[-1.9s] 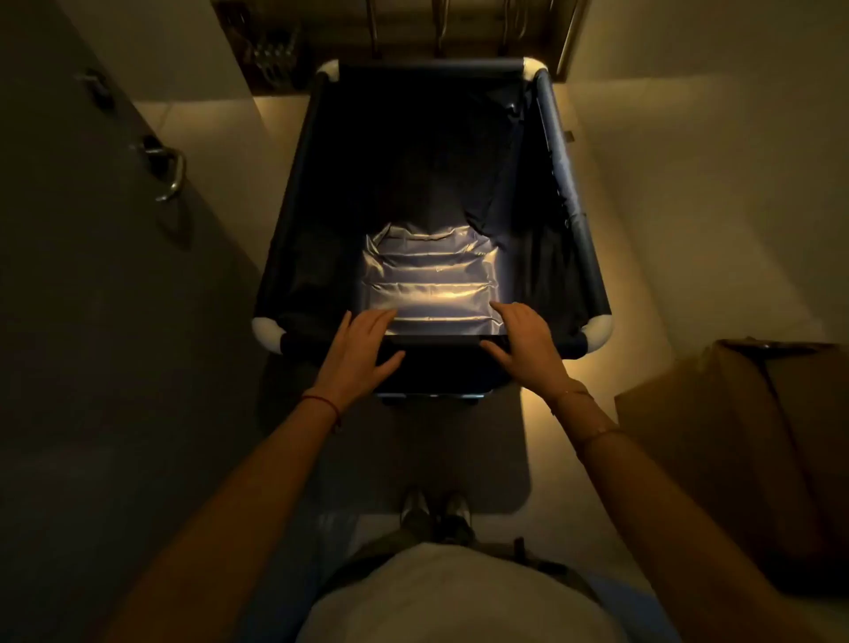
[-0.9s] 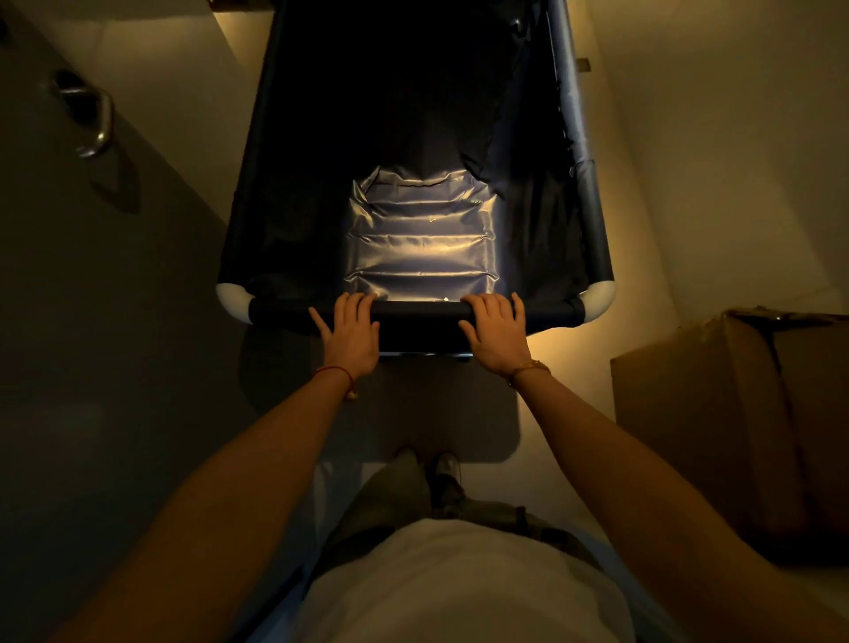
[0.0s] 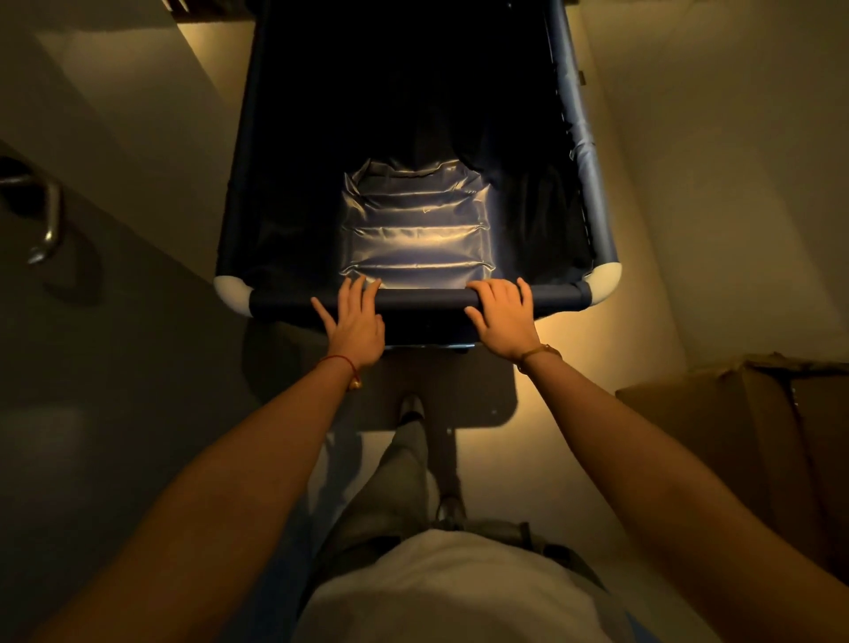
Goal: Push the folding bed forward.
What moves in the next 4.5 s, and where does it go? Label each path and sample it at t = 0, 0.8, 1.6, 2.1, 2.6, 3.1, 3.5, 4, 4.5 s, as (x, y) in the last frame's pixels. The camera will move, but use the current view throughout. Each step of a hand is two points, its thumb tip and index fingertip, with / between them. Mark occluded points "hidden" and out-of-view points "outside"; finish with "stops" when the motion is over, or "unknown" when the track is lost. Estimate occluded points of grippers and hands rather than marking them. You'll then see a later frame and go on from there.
dark blue fabric folding bed (wheeled cart): (417, 148) (413, 13) outside outside outside outside outside outside outside
left hand: (374, 314)/(373, 279) (379, 175)/(380, 144) (377, 58)/(376, 42) outside outside outside outside outside outside
right hand: (469, 307)/(473, 288) (462, 162)/(467, 150) (448, 54)/(455, 51) outside outside outside outside outside outside

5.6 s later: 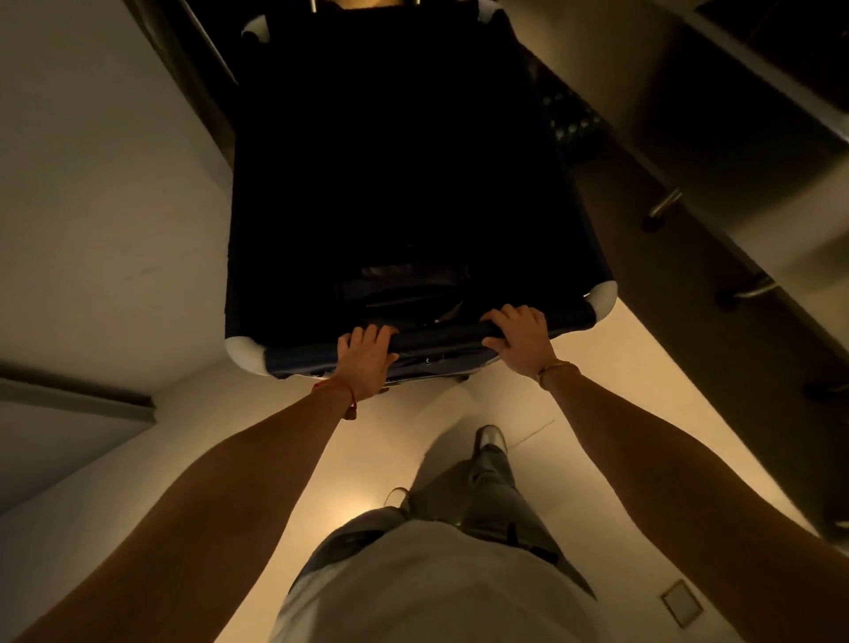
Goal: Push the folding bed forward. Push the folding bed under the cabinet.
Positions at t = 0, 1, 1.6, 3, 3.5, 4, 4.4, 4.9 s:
dark blue fabric folding bed (wheeled cart): (401, 186) (405, 135) (381, 89) (324, 2) outside outside outside outside
left hand: (392, 352)/(390, 330) (399, 298)/(390, 280) (390, 238)/(381, 224) (359, 139)/(347, 130) (339, 114)/(326, 106) (323, 81)/(306, 72) (310, 65)/(294, 58) (308, 70)/(292, 61)
right hand: (485, 338)/(486, 321) (484, 274)/(482, 260) (468, 217)/(466, 205) (424, 110)/(420, 101) (401, 80)/(399, 72) (382, 56)/(381, 48) (368, 38)/(366, 32) (365, 36)/(362, 28)

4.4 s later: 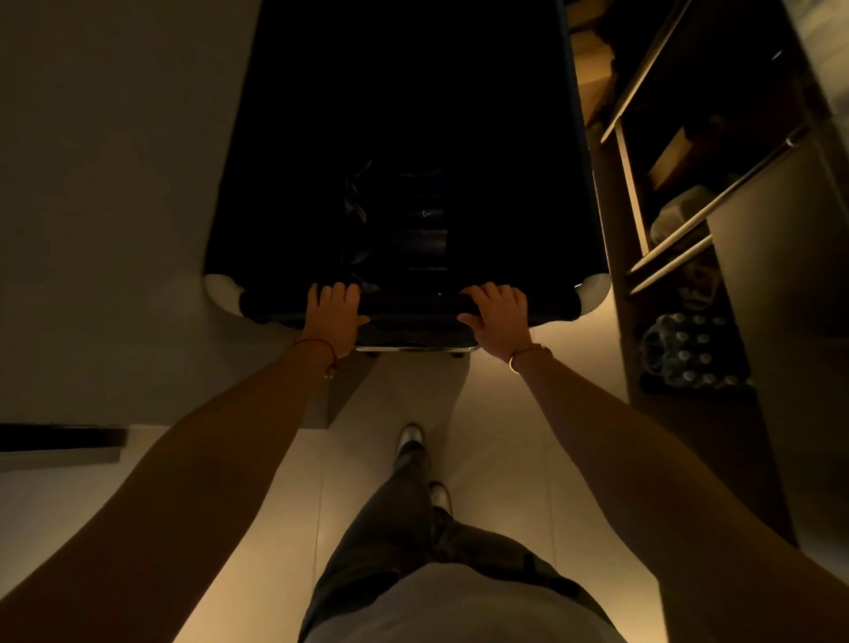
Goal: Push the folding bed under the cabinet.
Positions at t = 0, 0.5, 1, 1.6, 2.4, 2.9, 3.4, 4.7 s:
dark blue fabric folding bed (wheeled cart): (409, 152) (404, 141) (402, 142) (397, 144) (398, 153) (399, 152) (397, 151) (406, 133)
left hand: (364, 315)/(350, 291) (363, 311)/(350, 288) (365, 308)/(356, 283) (364, 309)/(354, 285) (361, 313)/(352, 289) (363, 310)/(353, 286) (363, 309)/(353, 285) (371, 293)/(358, 251)
right hand: (461, 314)/(467, 293) (460, 305)/(466, 283) (462, 306)/(467, 285) (463, 306)/(468, 285) (463, 309)/(468, 288) (463, 306)/(468, 286) (462, 306)/(468, 286) (462, 290)/(476, 262)

